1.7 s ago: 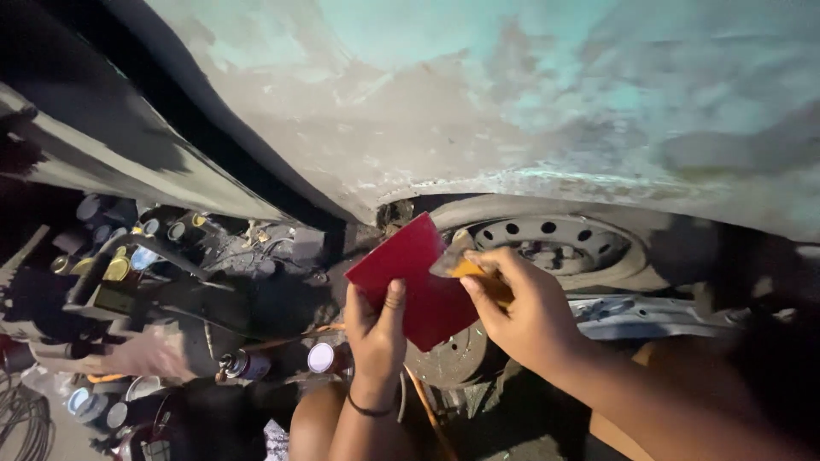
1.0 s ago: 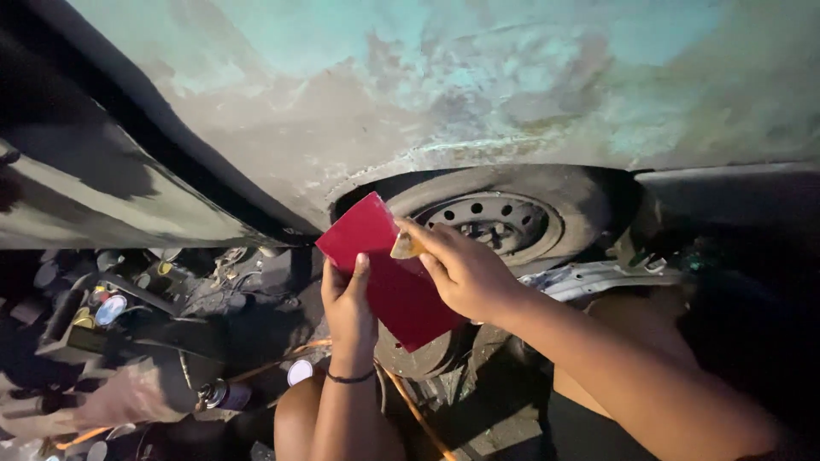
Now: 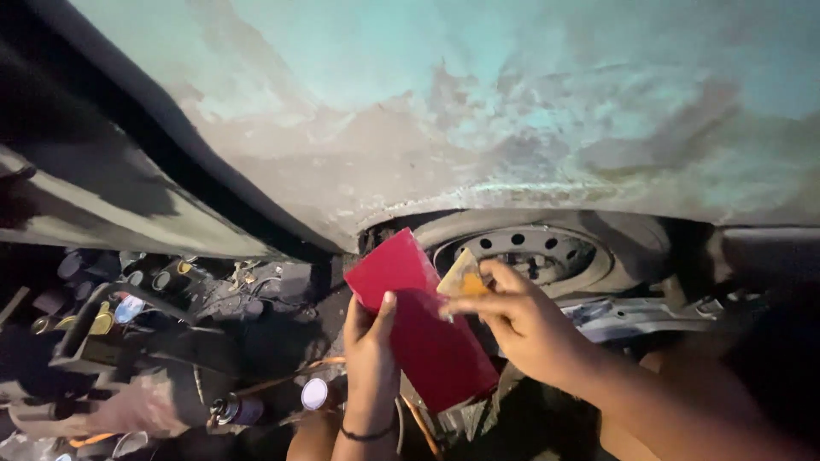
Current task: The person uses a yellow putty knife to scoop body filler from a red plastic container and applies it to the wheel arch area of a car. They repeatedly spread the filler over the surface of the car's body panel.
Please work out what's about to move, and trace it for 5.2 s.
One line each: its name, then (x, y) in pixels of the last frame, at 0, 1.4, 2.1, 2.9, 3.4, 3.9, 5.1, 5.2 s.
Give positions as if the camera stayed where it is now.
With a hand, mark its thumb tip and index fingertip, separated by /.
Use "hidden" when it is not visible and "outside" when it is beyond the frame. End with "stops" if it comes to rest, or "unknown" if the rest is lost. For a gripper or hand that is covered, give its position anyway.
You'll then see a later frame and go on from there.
red rectangular mixing board: (420, 319) (412, 326) (409, 326) (410, 326) (412, 323) (408, 323) (340, 315) (338, 314)
yellow putty knife: (471, 283) (518, 177) (514, 162) (519, 154) (521, 144) (528, 129) (406, 288) (406, 288)
left hand: (389, 297)/(386, 280) (381, 303)/(377, 287) (380, 305)/(378, 294) (380, 306)/(378, 292) (380, 304)/(379, 290) (376, 303)/(372, 288) (311, 331)/(293, 316) (309, 328)/(290, 311)
right hand: (477, 311)/(441, 307) (513, 190)/(509, 191) (511, 167)/(508, 179) (513, 156)/(510, 166) (512, 146)/(512, 154) (518, 138)/(513, 130) (410, 296)/(399, 279) (411, 297)/(400, 280)

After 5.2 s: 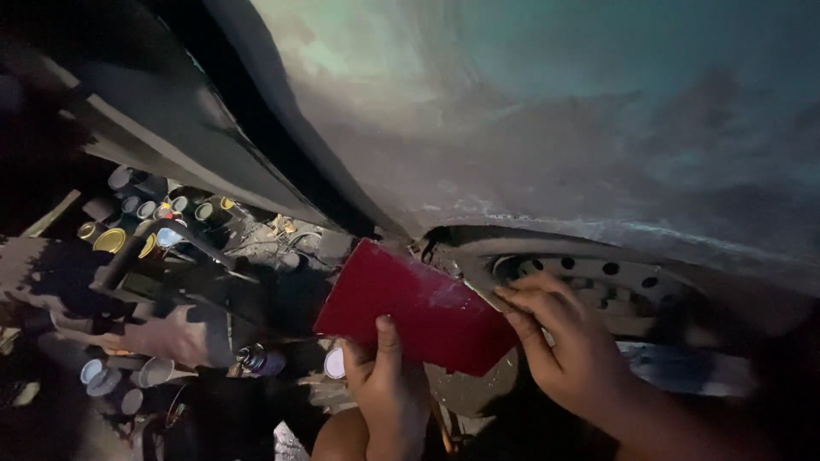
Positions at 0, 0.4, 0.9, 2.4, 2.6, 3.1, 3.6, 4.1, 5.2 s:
red rectangular mixing board: (414, 309) (415, 311) (419, 318) (470, 335) (469, 335) (420, 310) (423, 314) (440, 317) (442, 318)
yellow putty knife: (505, 305) (504, 307) (500, 302) (566, 334) (571, 335) (522, 300) (506, 307) (509, 304) (514, 301)
left hand: (383, 319)/(361, 289) (383, 323)/(365, 295) (393, 333)/(373, 299) (423, 309)/(423, 293) (422, 308)/(419, 286) (380, 318)/(369, 296) (408, 329)/(391, 302) (413, 324)/(404, 306) (412, 310)/(409, 292)
right hand: (509, 317)/(499, 293) (508, 318)/(500, 295) (511, 313)/(504, 300) (529, 301)/(518, 270) (515, 315)/(524, 265) (519, 313)/(522, 269) (501, 321)/(497, 310) (503, 315)/(507, 310) (517, 299)/(530, 329)

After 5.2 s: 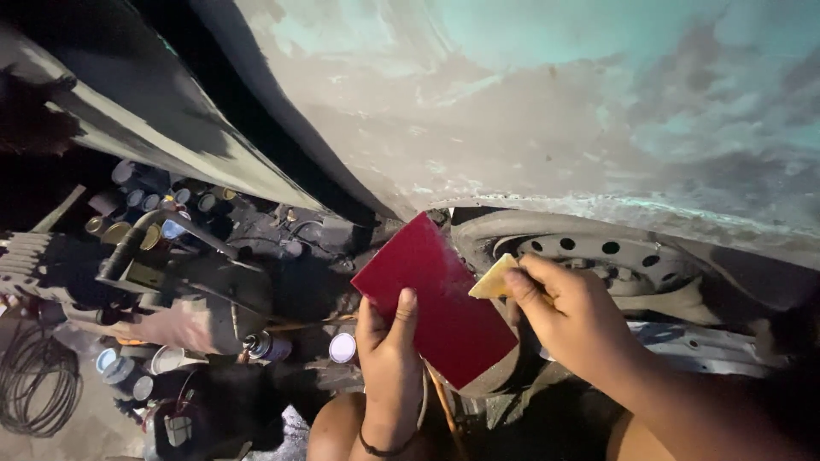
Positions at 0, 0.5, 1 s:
right hand: (510, 279)/(524, 308) (503, 282)/(515, 305) (500, 284)/(487, 262)

